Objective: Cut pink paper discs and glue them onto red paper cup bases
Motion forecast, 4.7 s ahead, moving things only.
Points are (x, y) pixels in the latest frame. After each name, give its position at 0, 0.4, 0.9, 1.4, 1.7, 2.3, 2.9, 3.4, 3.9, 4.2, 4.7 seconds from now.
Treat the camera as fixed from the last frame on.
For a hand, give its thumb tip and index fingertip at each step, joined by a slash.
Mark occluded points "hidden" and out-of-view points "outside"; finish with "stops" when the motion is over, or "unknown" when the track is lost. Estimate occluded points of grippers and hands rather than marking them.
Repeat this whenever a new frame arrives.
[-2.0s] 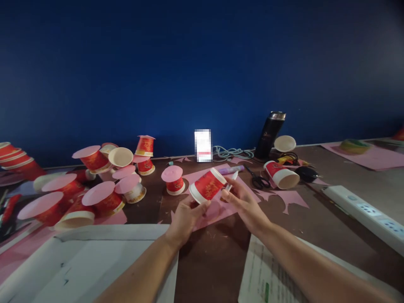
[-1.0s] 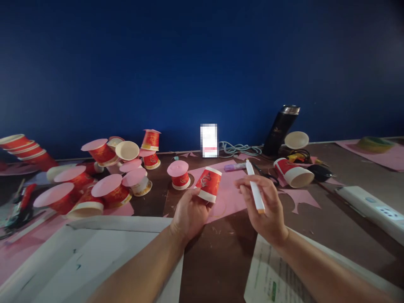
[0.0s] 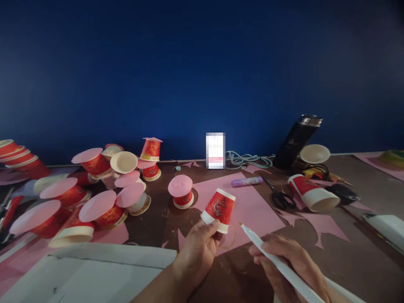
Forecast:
red paper cup: (219, 210) (218, 207) (227, 207) (227, 207) (230, 209) stops
white marker with orange end: (282, 267) (279, 270) (280, 279) (277, 254) (277, 253) (274, 253) (275, 253) (273, 250) (277, 251) (274, 248) (273, 245)
left hand: (218, 219)/(220, 218) (218, 219)/(218, 223) (225, 217)/(227, 218) (229, 223)/(230, 223) (231, 226)/(232, 224) (230, 226)/(232, 224) (231, 226)/(233, 224) (232, 225)/(236, 226) (232, 226)/(234, 225) (233, 227)/(235, 225) (234, 226)/(239, 228)
right hand: (263, 256)/(262, 244) (258, 254)/(248, 239) (252, 250)/(246, 238) (252, 242)/(246, 231) (251, 240)/(245, 230) (249, 239)/(245, 229) (249, 238)/(245, 228) (249, 237)/(244, 227) stops

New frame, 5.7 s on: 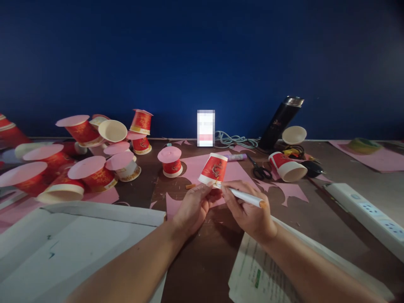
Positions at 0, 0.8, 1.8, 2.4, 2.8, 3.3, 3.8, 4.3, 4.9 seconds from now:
white marker with orange end: (243, 196) (250, 190) stops
left hand: (213, 182)/(217, 183) (209, 182)/(211, 181) (213, 182)/(214, 180) (211, 182)/(213, 180) (209, 181)/(212, 178) (209, 182)/(211, 179) (210, 181)/(213, 179) (208, 181)/(211, 178) (206, 180)/(208, 178)
right hand: (225, 190)/(222, 186) (233, 185)/(229, 180) stops

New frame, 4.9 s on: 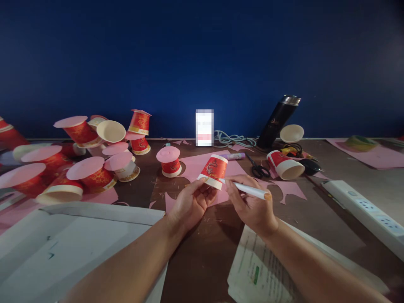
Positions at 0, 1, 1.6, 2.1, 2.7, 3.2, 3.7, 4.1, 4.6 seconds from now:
white marker with orange end: (247, 189) (245, 188) (240, 180) (242, 177) (246, 191) (239, 191) (236, 190) (249, 187) (243, 187)
left hand: (205, 179)/(207, 177) (201, 179)/(202, 178) (203, 178)/(205, 178) (214, 185)/(211, 181) (210, 185)/(208, 182) (211, 183)/(209, 181) (211, 184)/(208, 183) (209, 185)/(209, 181) (216, 185)/(214, 183)
right hand: (229, 184)/(226, 181) (228, 184)/(225, 182) (226, 175)/(225, 167) (230, 173)/(231, 162) (227, 189)/(221, 181) (224, 189)/(217, 182) (221, 191)/(215, 186) (229, 186)/(223, 180) (228, 186)/(223, 177)

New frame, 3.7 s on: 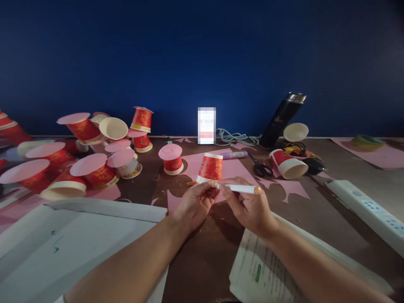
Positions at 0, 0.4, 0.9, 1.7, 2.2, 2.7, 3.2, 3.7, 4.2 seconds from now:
white marker with orange end: (239, 188) (252, 185) (246, 185) (238, 190) (241, 188) (239, 190) (235, 192) (236, 192) (240, 188)
left hand: (213, 182)/(210, 181) (211, 182)/(211, 178) (219, 183)/(216, 181) (223, 187)/(222, 185) (222, 186)/(219, 185) (222, 186)/(220, 187) (223, 185)/(220, 187) (220, 187)/(220, 191) (219, 187)/(219, 192)
right hand: (223, 189)/(217, 184) (231, 184)/(226, 178) (231, 184)/(225, 175) (226, 188)/(218, 180) (227, 186)/(221, 177) (227, 186)/(220, 178) (223, 188)/(216, 180) (222, 189)/(216, 180) (225, 186)/(220, 178)

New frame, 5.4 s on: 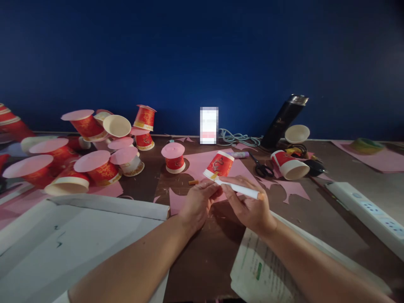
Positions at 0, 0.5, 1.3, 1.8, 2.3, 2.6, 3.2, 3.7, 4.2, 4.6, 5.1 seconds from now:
white marker with orange end: (241, 189) (245, 186) (243, 185) (245, 185) (244, 184) (243, 185) (244, 183) (244, 183) (244, 184) (246, 182) (247, 181)
left hand: (223, 184)/(220, 186) (223, 183)/(221, 185) (224, 183)/(222, 186) (222, 182)/(222, 185) (222, 182)/(221, 185) (222, 182)/(221, 185) (219, 179)/(218, 181) (219, 180)/(219, 184) (218, 179)/(217, 182) stops

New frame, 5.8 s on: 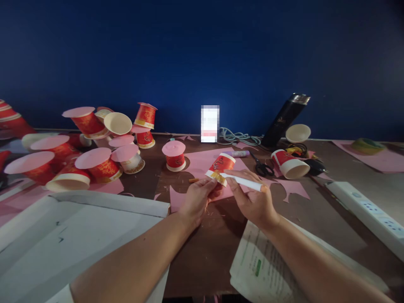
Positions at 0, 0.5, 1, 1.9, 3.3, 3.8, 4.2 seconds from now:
white marker with orange end: (244, 182) (245, 182) (246, 183) (246, 183) (251, 184) (250, 184) (256, 185)
right hand: (230, 181)/(224, 174) (230, 181)/(225, 174) (231, 180)/(226, 174) (231, 181)/(227, 176) (235, 182)/(230, 177) (234, 181)/(229, 177) (237, 181)/(233, 176)

